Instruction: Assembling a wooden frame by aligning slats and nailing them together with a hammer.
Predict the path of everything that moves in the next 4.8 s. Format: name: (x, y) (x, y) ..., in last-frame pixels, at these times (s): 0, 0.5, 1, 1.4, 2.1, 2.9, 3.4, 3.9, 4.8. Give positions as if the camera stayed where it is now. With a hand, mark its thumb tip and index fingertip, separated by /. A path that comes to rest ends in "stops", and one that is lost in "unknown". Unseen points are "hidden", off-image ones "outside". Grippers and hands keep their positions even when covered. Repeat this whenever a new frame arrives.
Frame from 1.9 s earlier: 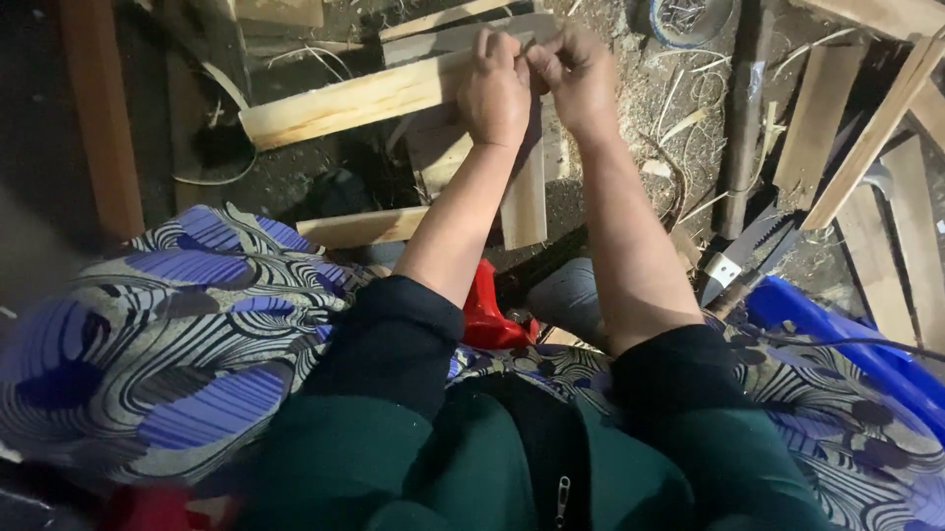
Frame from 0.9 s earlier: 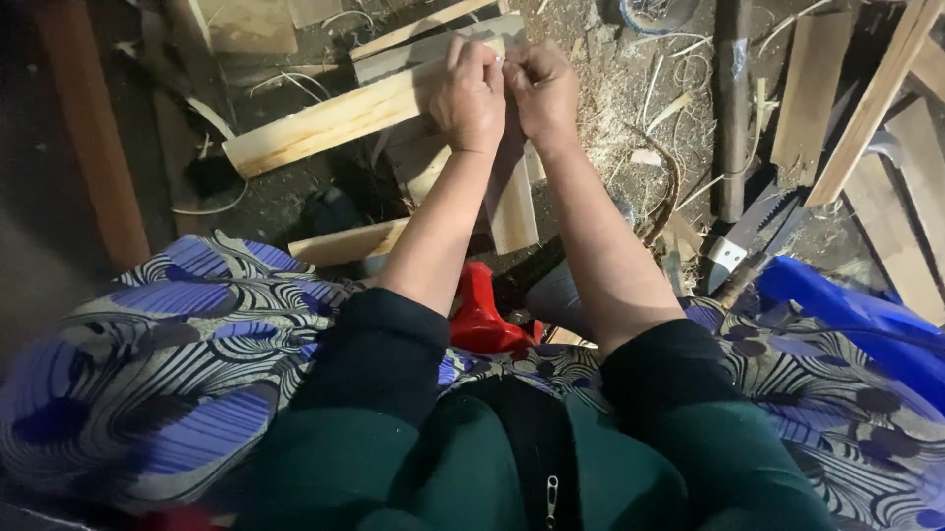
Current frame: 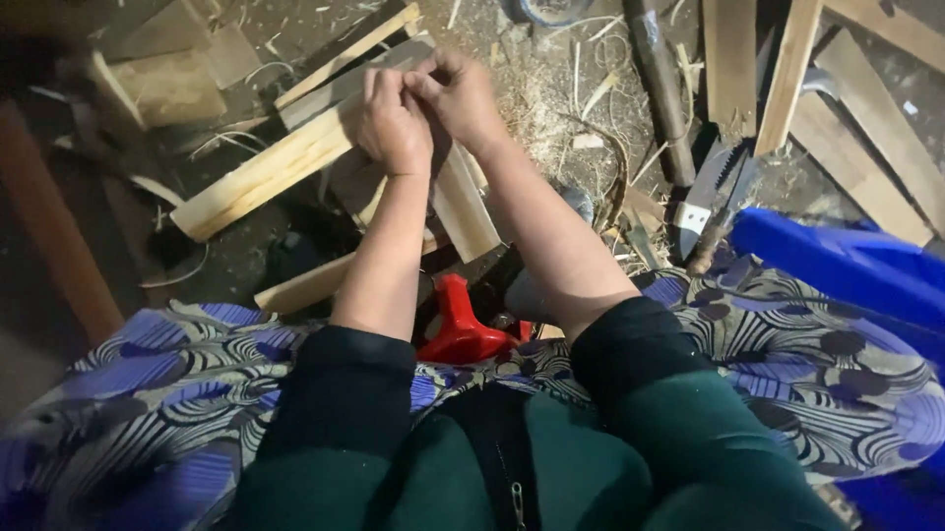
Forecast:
short wooden slat: (455, 189) (451, 172) (448, 173) (449, 163) (454, 163) (447, 164) (438, 163) stops
claw hammer with wooden handle: (654, 66) (644, 23) (683, 60) (661, 62) (535, 110) (532, 128) (524, 121) (513, 98) (513, 91)
left hand: (411, 79)/(407, 89) (405, 79)/(408, 87) (401, 77)/(410, 88) (410, 70)/(416, 81) (419, 64)/(414, 80) (404, 73)/(408, 79) (362, 66)/(339, 51) (372, 81)/(359, 61) (343, 58)/(331, 58)
right hand: (408, 75)/(417, 82) (649, 64)/(670, 19) (677, 43)/(684, 32) (653, 1)/outside (533, 91)/(530, 92) (510, 92)/(519, 100) (506, 104)/(515, 102) (501, 95)/(506, 100) (523, 68)/(502, 69)

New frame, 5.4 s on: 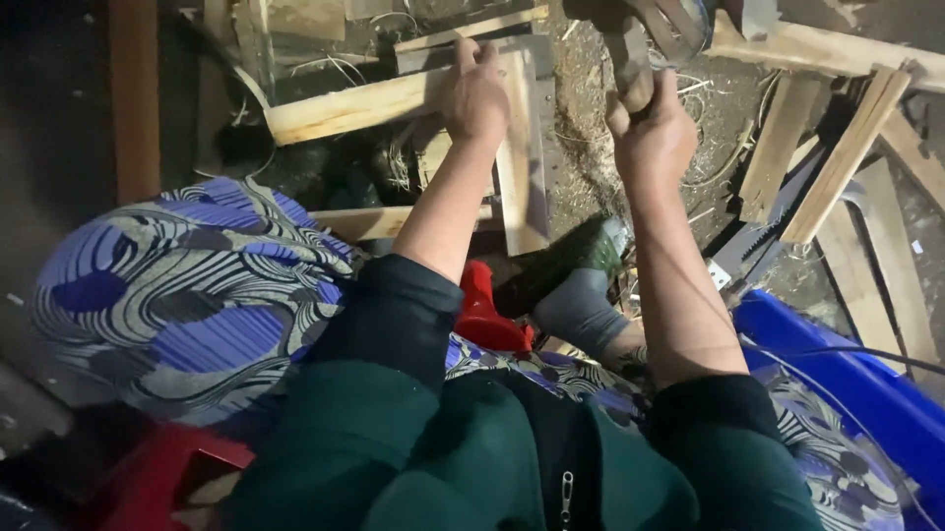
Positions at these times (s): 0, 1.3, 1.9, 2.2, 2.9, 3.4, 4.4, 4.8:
claw hammer with wooden handle: (641, 100) hidden hidden hidden (604, 129) (607, 131) (593, 129) (615, 122)
left hand: (483, 49)/(479, 38) (496, 85)/(489, 57) (512, 53)/(514, 65) (508, 74)/(513, 71) (508, 89)/(523, 57) (513, 81)/(517, 59) (492, 64)/(490, 65) (487, 65)/(489, 63)
right hand: (624, 87)/(633, 91) (528, 64)/(537, 67) (528, 62)/(531, 64) (550, 79)/(550, 29) (576, 128)/(595, 137) (591, 125)/(586, 135) (579, 130)/(582, 128) (596, 118)/(591, 107)

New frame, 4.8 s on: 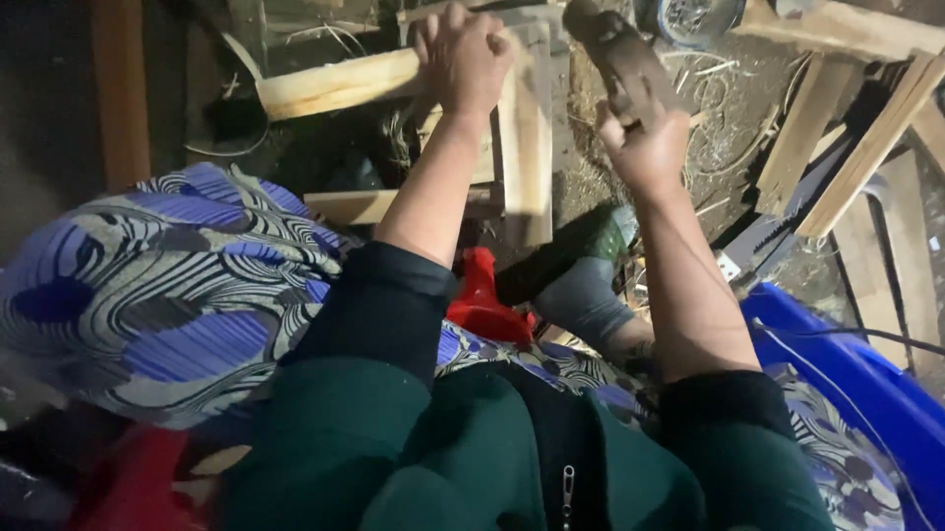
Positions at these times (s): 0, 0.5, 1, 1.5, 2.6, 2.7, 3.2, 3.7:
claw hammer with wooden handle: (632, 115) (606, 114) (605, 108) (606, 110) (611, 135) (605, 133) (613, 156) (613, 156)
left hand: (496, 46)/(498, 43) (475, 75)/(500, 23) (513, 74)/(509, 35) (508, 100)/(512, 35) (512, 75)/(519, 35) (510, 77)/(518, 37) (503, 71)/(513, 35) (513, 80)/(522, 27)
right hand: (612, 110)/(607, 98) (595, 111)/(593, 116) (599, 114)/(590, 103) (590, 99)/(594, 114) (594, 121)/(619, 118) (573, 114)/(605, 100) (511, 153)/(561, 96) (500, 150)/(555, 98)

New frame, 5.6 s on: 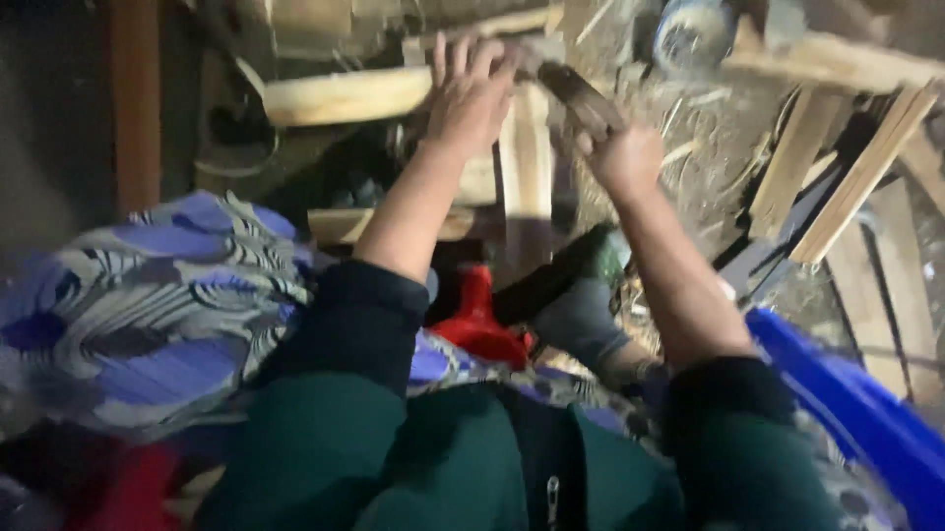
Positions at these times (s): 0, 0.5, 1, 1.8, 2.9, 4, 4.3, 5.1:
long pale wooden slat: (393, 90) (388, 75) (391, 82) (384, 80) (386, 70) (379, 60) (380, 62) (383, 73)
claw hammer with wooden handle: (605, 133) (611, 120) (616, 133) (612, 155) (611, 133) (608, 111) (612, 96) (596, 93)
left hand: (509, 84)/(524, 36) (505, 85)/(522, 55) (507, 84)/(521, 56) (486, 89)/(484, 84) (512, 97)/(509, 115) (503, 95)/(518, 104) (507, 91)/(517, 109) (513, 84)/(521, 99)
right hand: (592, 117)/(601, 105) (597, 117)/(604, 120) (598, 124)/(596, 129) (584, 138)/(605, 151) (580, 126)/(601, 135) (574, 103)/(593, 113) (584, 93)/(605, 73) (577, 82)/(580, 88)

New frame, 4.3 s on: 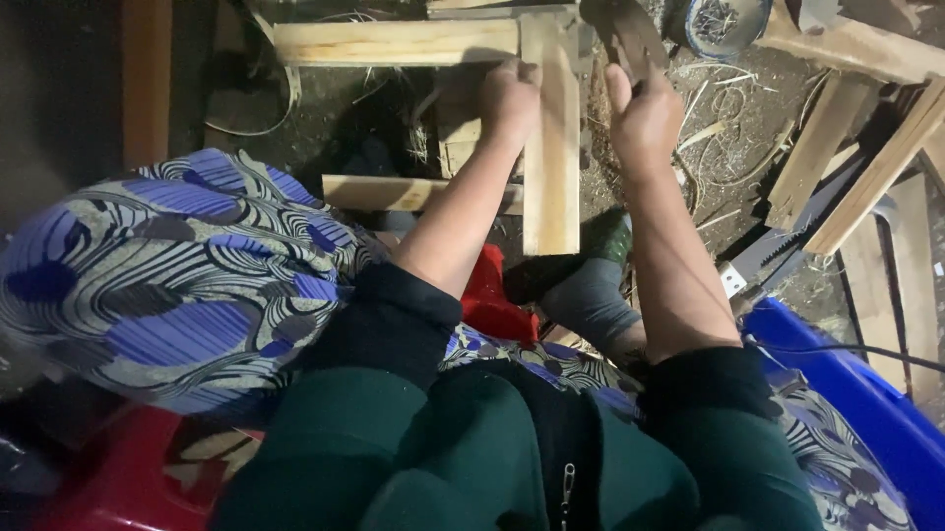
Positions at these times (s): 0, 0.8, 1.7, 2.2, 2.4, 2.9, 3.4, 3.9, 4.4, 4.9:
short wooden slat: (551, 136) (557, 137) (546, 135) (546, 131) (545, 122) (546, 129) (548, 126) (551, 132) (539, 112) (549, 111)
claw hammer with wooden handle: (638, 83) (622, 78) (660, 76) (656, 86) (630, 71) (616, 79) (636, 65) (619, 72) (644, 66) (658, 59)
left hand: (529, 75)/(539, 94) (535, 68)/(543, 84) (527, 77)/(532, 80) (531, 74)/(525, 68) (525, 71)/(524, 66) (526, 70)/(525, 69) (526, 63)/(522, 58) (528, 60)/(533, 68) (529, 58)/(526, 58) (528, 54)/(524, 52)
right hand: (611, 78)/(630, 59) (605, 66)/(606, 73) (626, 59)/(632, 49) (624, 71)/(628, 83) (594, 62)/(616, 69) (583, 67)/(614, 50) (605, 44)/(625, 67) (587, 51)/(621, 29) (609, 49)/(635, 74) (631, 42)/(630, 64)

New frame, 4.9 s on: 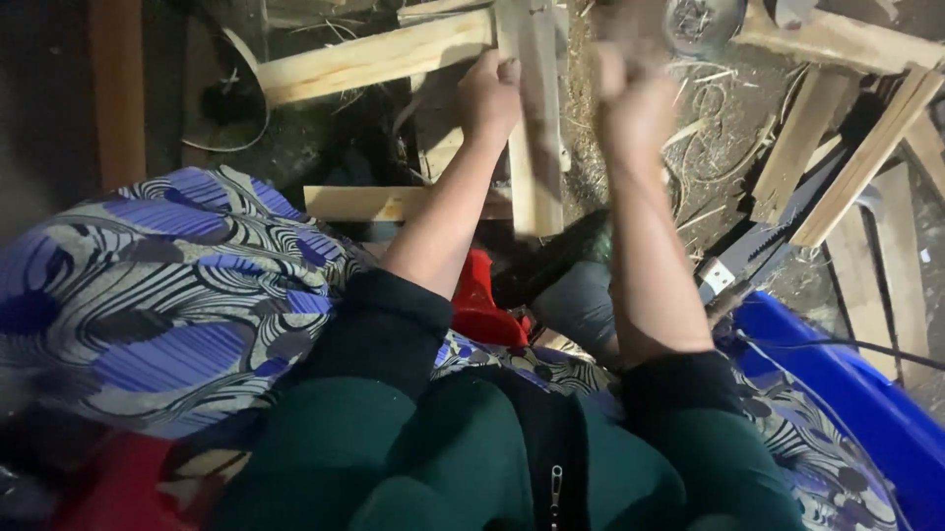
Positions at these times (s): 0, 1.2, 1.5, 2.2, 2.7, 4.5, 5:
long pale wooden slat: (381, 56) (388, 68) (401, 77) (381, 69) (371, 60) (369, 63) (366, 55)
claw hammer with wooden handle: (635, 66) (607, 107) (601, 93) (602, 68) (628, 67) (700, 119) (696, 92)
left hand: (510, 64)/(507, 61) (519, 63)/(504, 71) (526, 53)/(529, 1) (522, 55)/outside (508, 54)/outside (498, 65)/(502, 74) (489, 61)/(500, 40)
right hand: (608, 51)/(609, 71) (593, 82)/(600, 93) (588, 74)/(599, 92) (572, 54)/(601, 39) (603, 72)/(617, 95) (715, 90)/(730, 62) (670, 84)/(674, 91)

